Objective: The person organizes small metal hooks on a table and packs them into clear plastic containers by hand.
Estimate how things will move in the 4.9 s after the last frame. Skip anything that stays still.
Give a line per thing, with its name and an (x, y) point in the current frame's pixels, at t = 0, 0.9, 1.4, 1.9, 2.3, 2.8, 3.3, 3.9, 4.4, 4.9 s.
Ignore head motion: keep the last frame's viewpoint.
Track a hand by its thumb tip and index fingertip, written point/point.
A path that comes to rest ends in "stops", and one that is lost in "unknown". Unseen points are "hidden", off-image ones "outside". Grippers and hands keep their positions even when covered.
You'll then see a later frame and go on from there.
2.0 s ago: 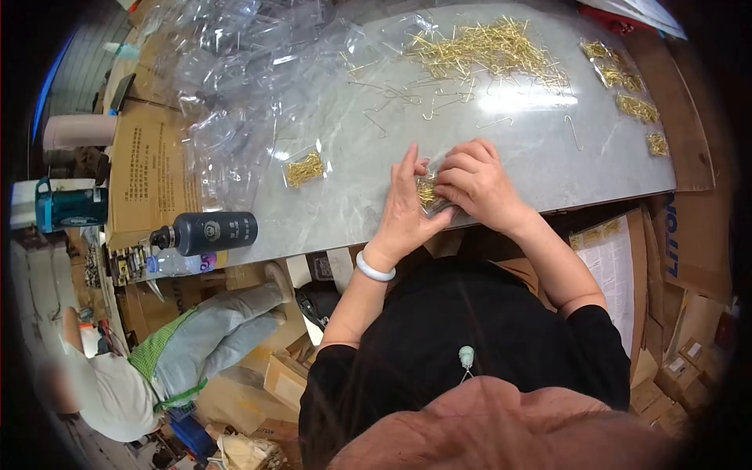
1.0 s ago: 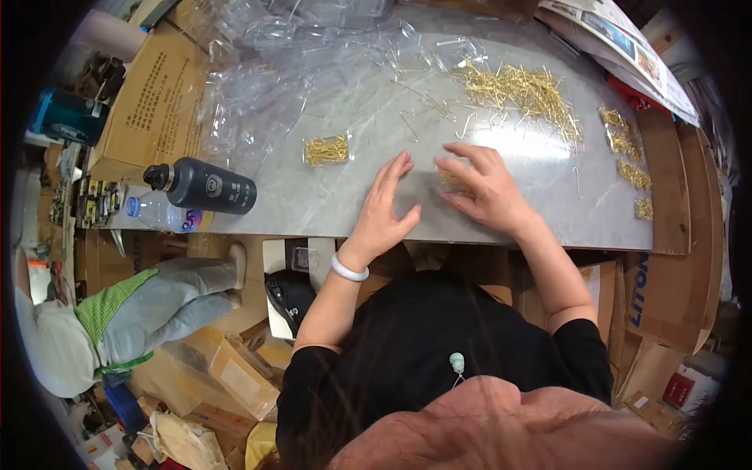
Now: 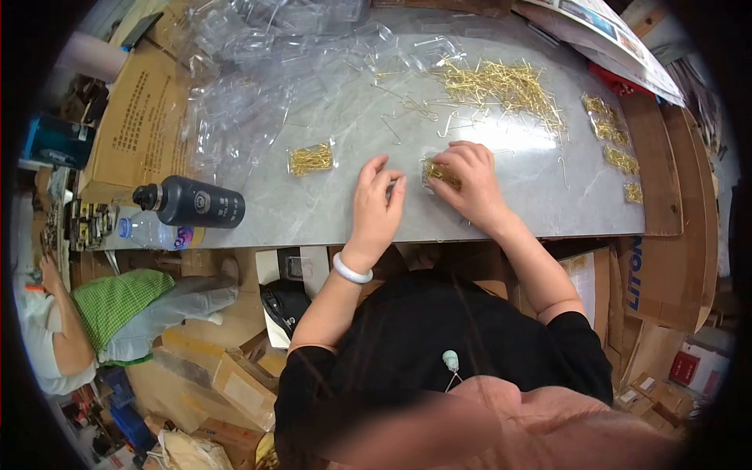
clear plastic container of gold hooks: (442, 174) (447, 184) (445, 186) (448, 187) (456, 192) (457, 189) (468, 190) (474, 195) (475, 195) (421, 170)
left hand: (408, 188)/(404, 176) (428, 182)/(419, 180) (425, 183)/(418, 182) (426, 182)/(423, 166) (428, 184)/(432, 176) (431, 187)/(437, 177) (442, 190)/(447, 178) (448, 192)/(448, 179) (446, 195)/(446, 176) (415, 203)/(407, 157)
right hand: (434, 184)/(437, 160) (443, 181)/(441, 170) (455, 186)/(451, 170) (455, 192)/(451, 180) (457, 181)/(455, 171) (456, 179)/(456, 172) (468, 177)/(462, 168) (472, 183)/(466, 175) (483, 183)/(480, 167) (442, 205)/(449, 163)

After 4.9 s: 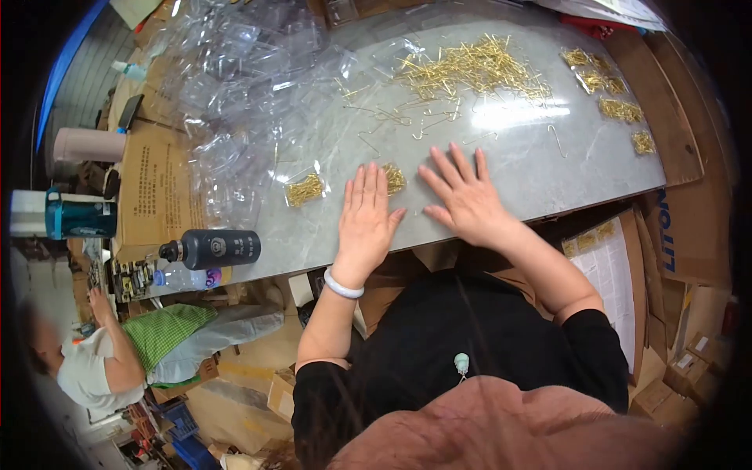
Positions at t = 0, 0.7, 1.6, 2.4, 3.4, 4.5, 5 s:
clear plastic container of gold hooks: (388, 181) (352, 190) hidden (345, 191) stops
large tangle of gold hooks: (470, 68) (470, 68) (469, 68) (477, 27) (478, 52) stops
small bunch of gold hooks: hidden hidden hidden (447, 156) (444, 153) (445, 184) (445, 181)
left hand: (402, 210)/(382, 169) (371, 218)/(344, 182) (409, 83)/(401, 87) (390, 47)/(404, 47) (455, 166)/(421, 124) (423, 156)/(381, 128) (450, 229)/(432, 159)
right hand: (429, 206)/(426, 164) (418, 173)/(406, 146) (497, 54)/(496, 47) (515, 11)/outside (476, 132)/(472, 94) (519, 128)/(531, 102) (478, 155)/(475, 127)

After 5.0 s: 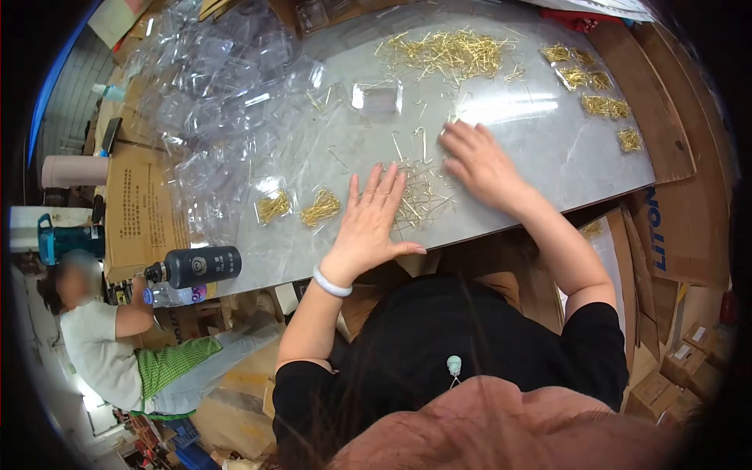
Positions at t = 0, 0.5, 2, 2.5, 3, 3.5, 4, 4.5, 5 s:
small bunch of gold hooks: (414, 194) (418, 184) (438, 186) (440, 181) (429, 185) (429, 185) (429, 185) (438, 182) (423, 186)
single metal hook: hidden hidden hidden hidden hidden (410, 240) (412, 251) (384, 290) (381, 242)
left hand: (421, 242)/(399, 172) (441, 207)/(395, 157) (448, 222)/(420, 168) (447, 221)/(421, 167) (417, 227)/(417, 212) (371, 273)/(381, 270) (389, 268)/(416, 258) (389, 279)/(406, 262) (371, 239)/(384, 221)
right hand: (448, 164)/(445, 134) (414, 169)/(410, 136) (475, 207)/(480, 195) (484, 181)/(482, 176) (496, 183)/(492, 168) (430, 212)/(429, 204) (427, 258)/(419, 246) (388, 201)/(394, 195) (431, 169)/(431, 177)

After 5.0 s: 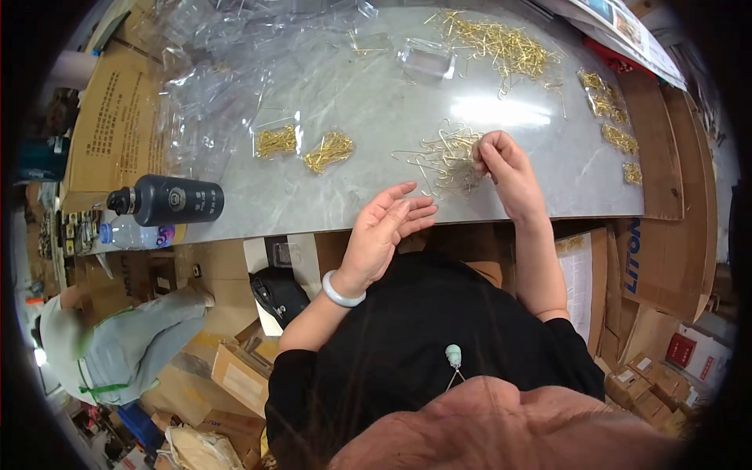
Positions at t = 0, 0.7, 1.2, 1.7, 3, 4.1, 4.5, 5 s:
small bunch of gold hooks: (454, 159) (460, 159) (460, 159) (460, 159) (446, 158) (453, 172) (445, 170) (440, 167)
single metal hook: (410, 206) (257, 233) (283, 244) hidden hidden hidden hidden hidden
left hand: (403, 199)/(416, 184) (261, 234)/(265, 224) (283, 256)/(281, 252) (276, 262)/(280, 251) (441, 205)/(439, 131) (459, 194)/(476, 146) (450, 190)/(457, 130) (438, 186)/(448, 143)
right hand: (482, 144)/(477, 151) (522, 161)/(528, 147) (521, 158)/(522, 152) (505, 169)/(522, 139) (490, 186)/(496, 156) (478, 183)/(480, 157) (469, 181)/(470, 150) (458, 185)/(471, 165)

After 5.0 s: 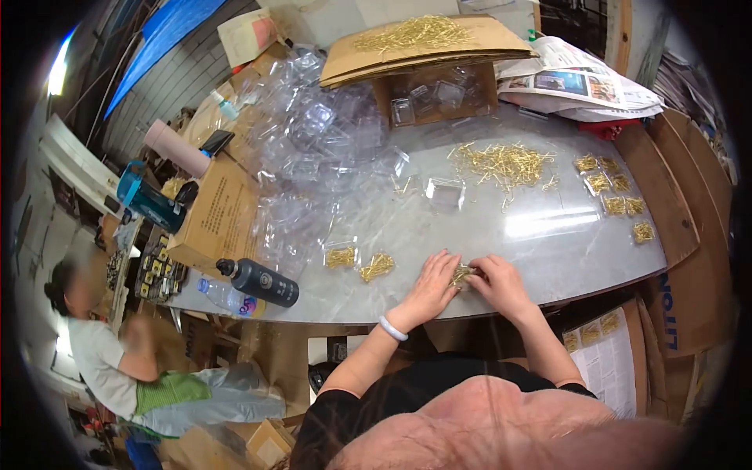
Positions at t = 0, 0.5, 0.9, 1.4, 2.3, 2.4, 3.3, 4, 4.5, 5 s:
left hand: (456, 289)/(458, 255) (450, 268)/(450, 249) (427, 284)/(433, 245) (446, 299)/(441, 251) (462, 290)/(454, 254) (462, 290)/(456, 256) (453, 295)/(449, 261) (447, 291)/(448, 261) (446, 290)/(448, 263) (449, 293)/(455, 272)
right hand: (468, 286)/(476, 269) (461, 298)/(464, 285) (468, 294)/(467, 255) (463, 279)/(465, 259) (476, 278)/(480, 252) (468, 294)/(469, 266) (462, 297)/(459, 263) (471, 286)/(474, 270) (475, 302)/(479, 294) (477, 286)/(483, 282)

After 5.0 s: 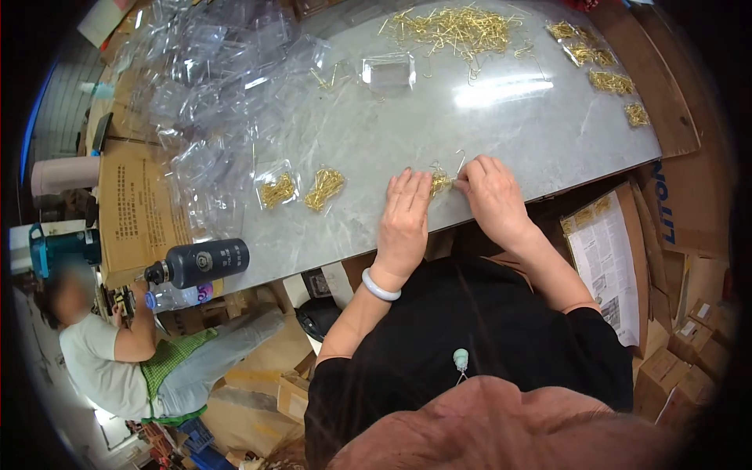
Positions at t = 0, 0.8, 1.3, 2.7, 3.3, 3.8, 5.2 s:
single metal hook: hidden hidden hidden hidden (417, 167) (315, 298) hidden
left hand: (425, 200)/(428, 173) (423, 200)/(431, 168) (423, 200)/(434, 170) (432, 187)/(431, 162) (437, 202)/(425, 177) (309, 305)/(321, 297) (438, 211)/(428, 163)
right hand: (460, 185)/(467, 179) (458, 192)/(460, 187) (471, 150)/(469, 145) (497, 181)/(501, 178) (475, 190)/(480, 182) (464, 187)/(465, 170) (462, 172)/(460, 158)

